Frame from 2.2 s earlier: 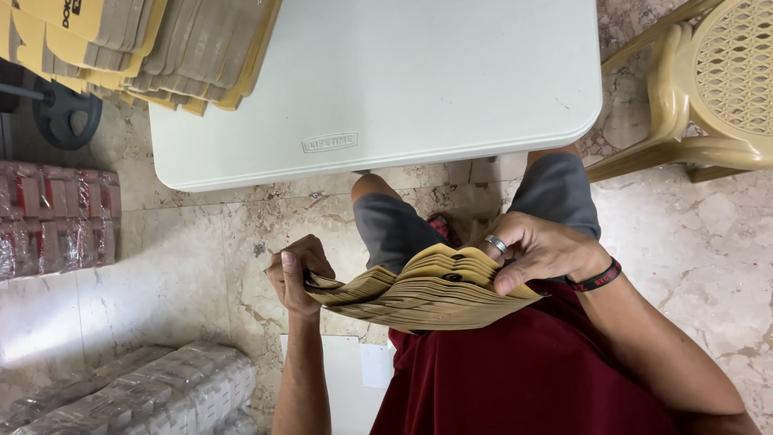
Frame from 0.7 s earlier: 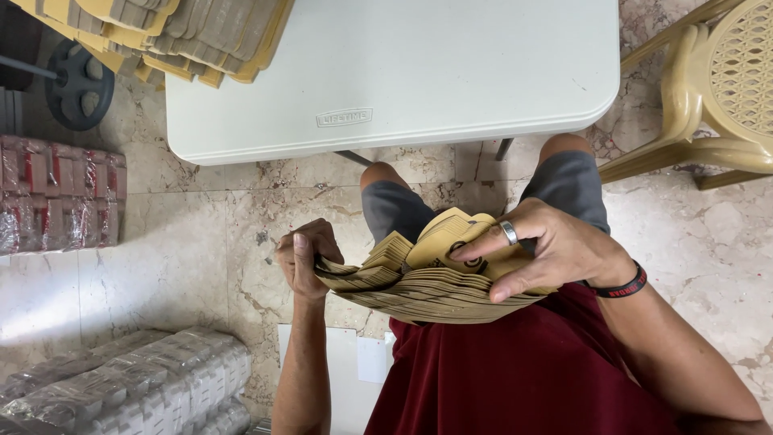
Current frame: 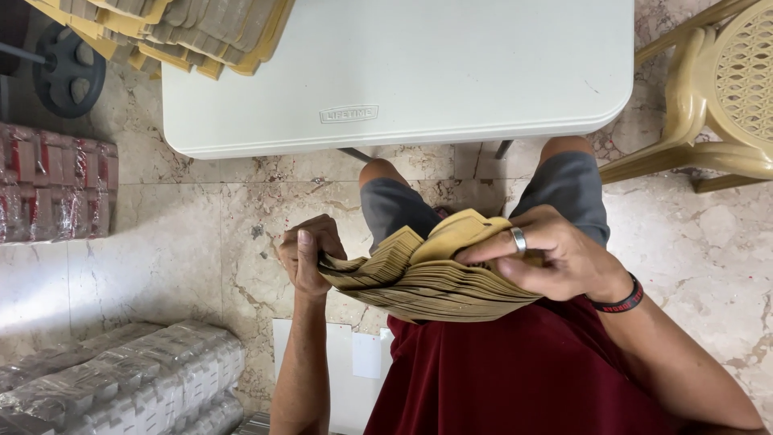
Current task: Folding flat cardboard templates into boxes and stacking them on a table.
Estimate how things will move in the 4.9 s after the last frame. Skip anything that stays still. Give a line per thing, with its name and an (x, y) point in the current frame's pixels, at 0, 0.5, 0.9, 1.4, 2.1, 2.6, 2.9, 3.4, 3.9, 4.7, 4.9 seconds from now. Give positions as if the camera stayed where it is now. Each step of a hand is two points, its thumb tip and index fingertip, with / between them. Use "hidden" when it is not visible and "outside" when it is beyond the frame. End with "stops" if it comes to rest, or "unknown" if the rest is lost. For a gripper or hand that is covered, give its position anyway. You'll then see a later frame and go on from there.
right hand: (499, 271)/(465, 259) (492, 291)/(456, 250) (493, 265)/(458, 251) (482, 296)/(451, 250) (488, 289)/(454, 247) (477, 279)/(456, 228) (477, 254)/(460, 220) (475, 308)/(451, 233) (478, 298)/(452, 237) (490, 292)/(443, 253) (471, 319)/(442, 252)

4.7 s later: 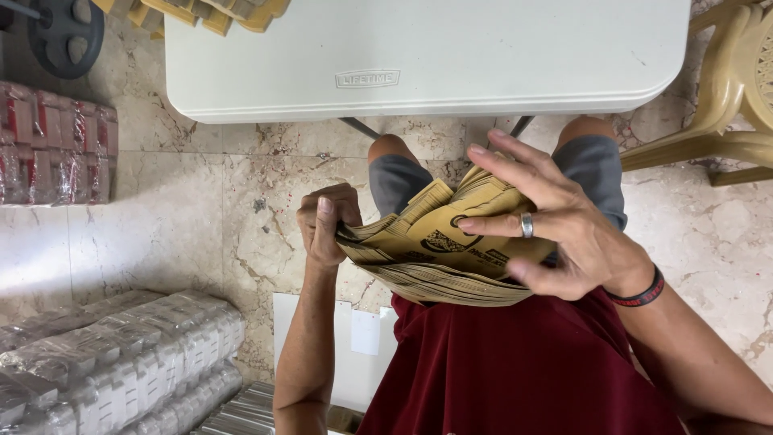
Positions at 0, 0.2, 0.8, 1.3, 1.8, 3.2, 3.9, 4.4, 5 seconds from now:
right hand: (511, 271)/(464, 228) (489, 299)/(463, 227) (489, 288)/(465, 230) (481, 236)/(473, 223) (502, 313)/(459, 233) (476, 297)/(453, 234) (477, 227)/(456, 225) (471, 298)/(452, 232) (472, 237)/(460, 223)

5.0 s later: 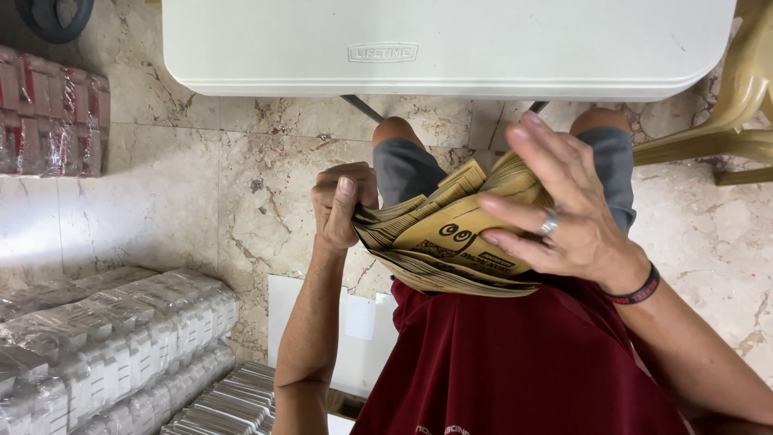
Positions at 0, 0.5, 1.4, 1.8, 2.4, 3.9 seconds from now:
stack of flat yellow cardboard box templates: (452, 234) (448, 226) (450, 227) (450, 228) (450, 227) (475, 215)
left hand: (347, 176)/(359, 215) (350, 174)/(362, 213) (352, 176)/(364, 214) (353, 174)/(365, 214) (354, 175)/(365, 213) (425, 76)/(415, 148)
right hand: (485, 225)/(476, 210) (472, 303)/(461, 214) (482, 262)/(468, 215) (489, 276)/(464, 224) (480, 278)/(466, 222) (523, 247)/(568, 201)

